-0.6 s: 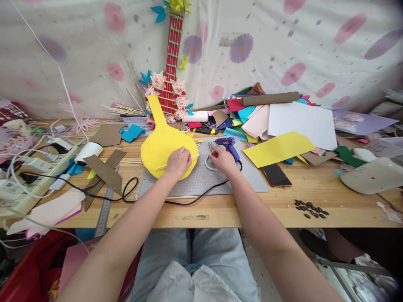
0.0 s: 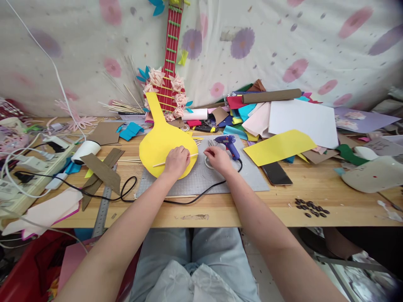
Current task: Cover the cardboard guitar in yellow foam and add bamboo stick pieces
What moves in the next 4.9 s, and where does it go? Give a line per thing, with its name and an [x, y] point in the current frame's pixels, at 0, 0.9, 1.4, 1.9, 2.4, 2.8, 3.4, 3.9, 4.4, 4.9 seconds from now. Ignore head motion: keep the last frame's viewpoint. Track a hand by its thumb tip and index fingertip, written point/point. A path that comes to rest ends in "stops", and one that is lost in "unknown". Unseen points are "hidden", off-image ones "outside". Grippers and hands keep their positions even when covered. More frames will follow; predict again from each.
yellow foam-covered guitar cutout: [166, 146] [163, 146] [156, 154] [148, 154] [150, 153] [151, 152] [151, 153] [161, 137] [155, 147] [161, 146]
bamboo stick: [176, 160] [171, 157] [161, 157] [153, 156] [156, 157] [159, 155] [161, 157] [172, 139] [166, 147] [172, 149]
bamboo stick: hidden hidden hidden hidden hidden [158, 147] [150, 147] [160, 132] [154, 142] [160, 141]
left hand: [188, 156]/[188, 157] [183, 153]/[183, 154] [173, 148]/[175, 149] [164, 147]/[167, 146] [167, 151]/[170, 151] [158, 148]/[157, 146] [157, 150]/[154, 143] [173, 134]/[162, 127] [168, 141]/[156, 136] [175, 142]/[162, 135]
right hand: [206, 153]/[204, 154] [194, 150]/[192, 147] [185, 146]/[180, 148] [189, 147]/[188, 145] [194, 143]/[193, 145] [178, 139]/[177, 141] [180, 138]/[179, 141] [184, 130]/[181, 131] [177, 138]/[174, 138] [182, 137]/[182, 138]

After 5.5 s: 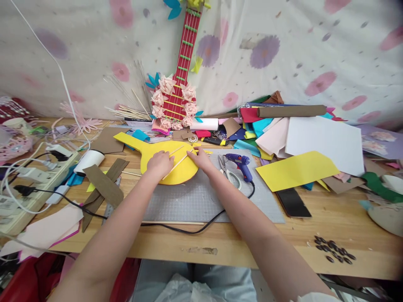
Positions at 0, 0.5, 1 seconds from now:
bamboo stick: [176, 166] [170, 161] [180, 159]
right hand: [187, 152]/[193, 149] [185, 152]/[191, 146] [193, 149]/[198, 140]

